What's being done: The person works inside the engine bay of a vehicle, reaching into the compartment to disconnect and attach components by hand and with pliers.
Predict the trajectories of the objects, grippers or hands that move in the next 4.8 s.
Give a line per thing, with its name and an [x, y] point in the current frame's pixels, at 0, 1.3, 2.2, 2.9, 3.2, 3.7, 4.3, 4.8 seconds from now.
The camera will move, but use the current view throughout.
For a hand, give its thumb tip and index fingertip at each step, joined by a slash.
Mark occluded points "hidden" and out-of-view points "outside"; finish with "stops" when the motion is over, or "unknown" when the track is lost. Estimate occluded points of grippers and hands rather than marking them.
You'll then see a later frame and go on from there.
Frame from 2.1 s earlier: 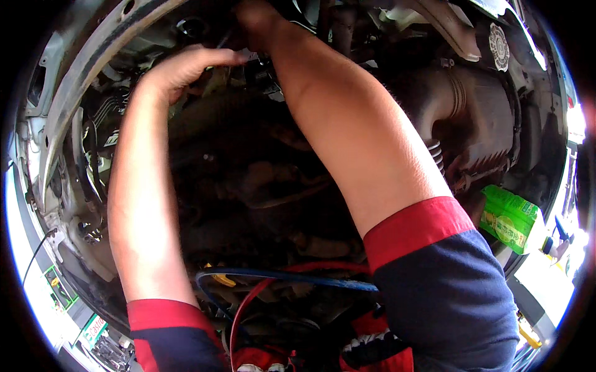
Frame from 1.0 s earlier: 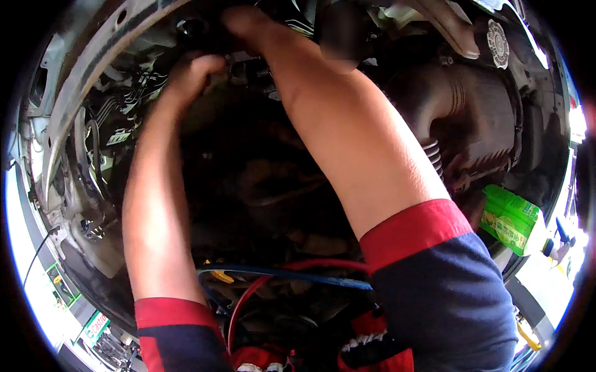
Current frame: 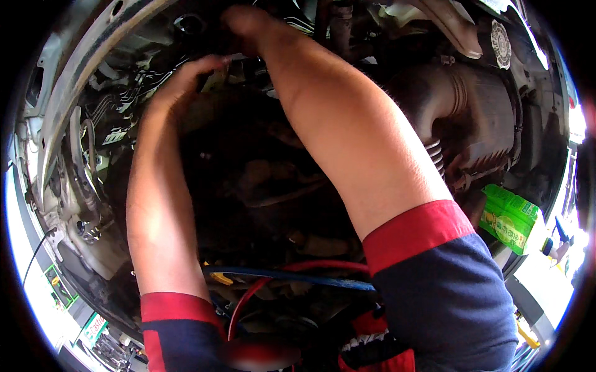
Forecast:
dark-handled pliers: hidden hidden [237, 36] [228, 37] [221, 34] [215, 44] [219, 36] [208, 48]
left hand: [223, 57]/[230, 60] [216, 67]/[221, 63] [218, 40]/[219, 45] [207, 33]/[208, 29] [193, 35]/[195, 36] [194, 32]/[210, 34] [208, 36]/[214, 49] [212, 59]/[206, 57]
right hand: [214, 24]/[208, 30] [211, 30]/[211, 28] [220, 19]/[225, 24] [234, 2]/[209, 8] [228, 0]/[213, 6] [220, 14]/[212, 18] [219, 6]/[203, 13] [206, 24]/[199, 31]

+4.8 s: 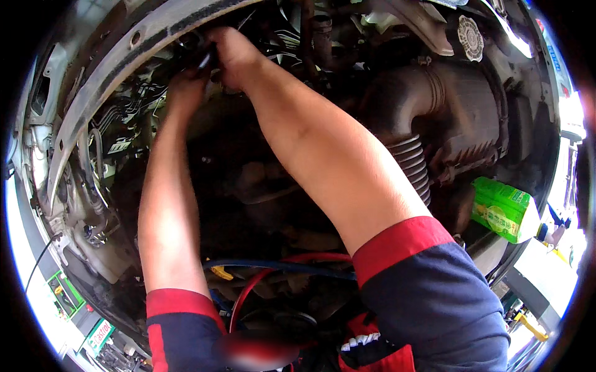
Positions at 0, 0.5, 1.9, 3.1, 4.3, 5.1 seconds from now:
left hand: [209, 72]/[204, 70] [208, 46]/[211, 55] [195, 48]/[201, 55] [159, 160]/[151, 157] [164, 149]/[157, 144] [161, 147]/[157, 140]
right hand: [202, 40]/[197, 46] [199, 58]/[200, 61] [193, 47]/[193, 56] [253, 13]/[257, 8] [264, 13]/[266, 5] [244, 37]/[238, 22]

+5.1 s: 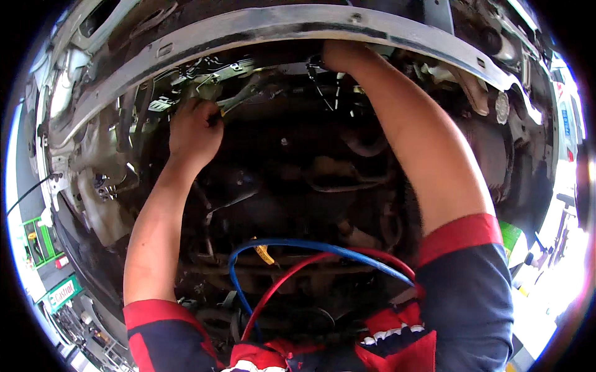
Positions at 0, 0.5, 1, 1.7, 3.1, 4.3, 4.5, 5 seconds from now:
dark-handled pliers: hidden [326, 61] [326, 57] [343, 39] [314, 28] [295, 34] [328, 33] hidden
left hand: [216, 118]/[214, 110] [316, 51]/[321, 57] [312, 49]/[321, 43] [307, 33]/[316, 23] [305, 42]/[306, 28] [265, 35]/[275, 31] [270, 42]/[275, 36] [295, 45]/[292, 43]
right hand: [322, 47]/[318, 32] [323, 76]/[327, 64] [351, 84]/[350, 78] [372, 32]/[368, 20] [294, 28]/[325, 4] [296, 37]/[295, 17] [339, 21]/[338, 12] [372, 28]/[370, 17]

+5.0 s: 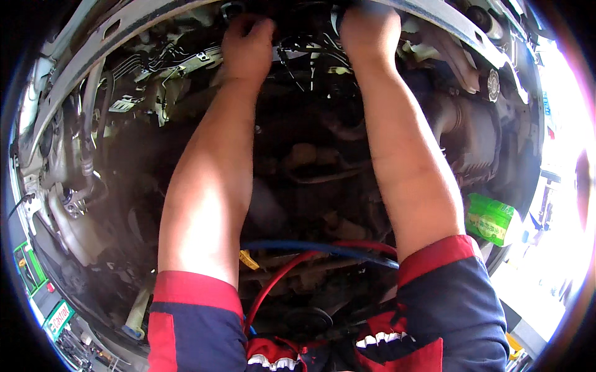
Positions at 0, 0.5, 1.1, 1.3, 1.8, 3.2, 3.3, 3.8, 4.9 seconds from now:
left hand: [265, 25]/[262, 25] [262, 23]/[266, 25] [296, 29]/[288, 24] [296, 15]/[285, 16] outside outside outside unknown
right hand: [350, 5]/outside [349, 19]/[343, 8] [339, 33]/[332, 24] outside outside [358, 5]/outside [359, 7]/outside outside [253, 10]/[240, 17]

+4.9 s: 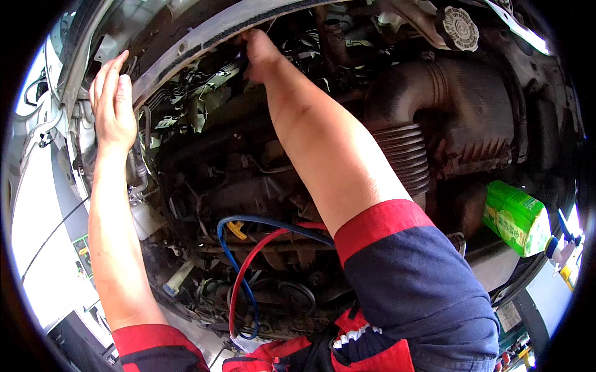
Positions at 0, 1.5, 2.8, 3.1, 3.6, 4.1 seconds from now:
right hand: [234, 35]/[230, 42] [227, 28]/[218, 33] [233, 21]/[221, 27] [233, 24]/[222, 30] [247, 4]/[230, 9] [230, 19]/[221, 24]

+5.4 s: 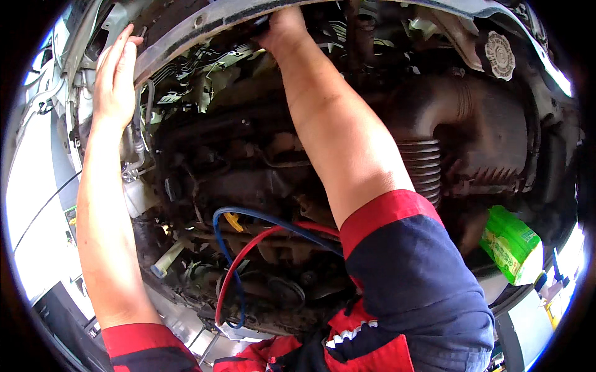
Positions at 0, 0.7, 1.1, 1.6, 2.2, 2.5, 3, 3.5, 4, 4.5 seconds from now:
dark-handled pliers: [261, 21] [258, 35] [259, 39] [261, 44] [262, 50] [274, 29] hidden hidden hidden hidden
left hand: [129, 47]/[132, 27] [130, 45]/[133, 26] [128, 45]/[132, 26] [124, 45]/[134, 27] [131, 41]/[131, 30] [134, 36]/[129, 27] [138, 33]/[129, 26] [152, 32]/[137, 22] [152, 29]/[137, 25] [150, 25]/[136, 24]
right hand: outside outside [247, 10]/[248, 10] [242, 11]/[245, 11] [250, 29]/[259, 20] [254, 26]/[261, 16] [259, 19]/[265, 8] [257, 18]/[264, 6] [254, 27]/[262, 15] [254, 33]/[262, 21]

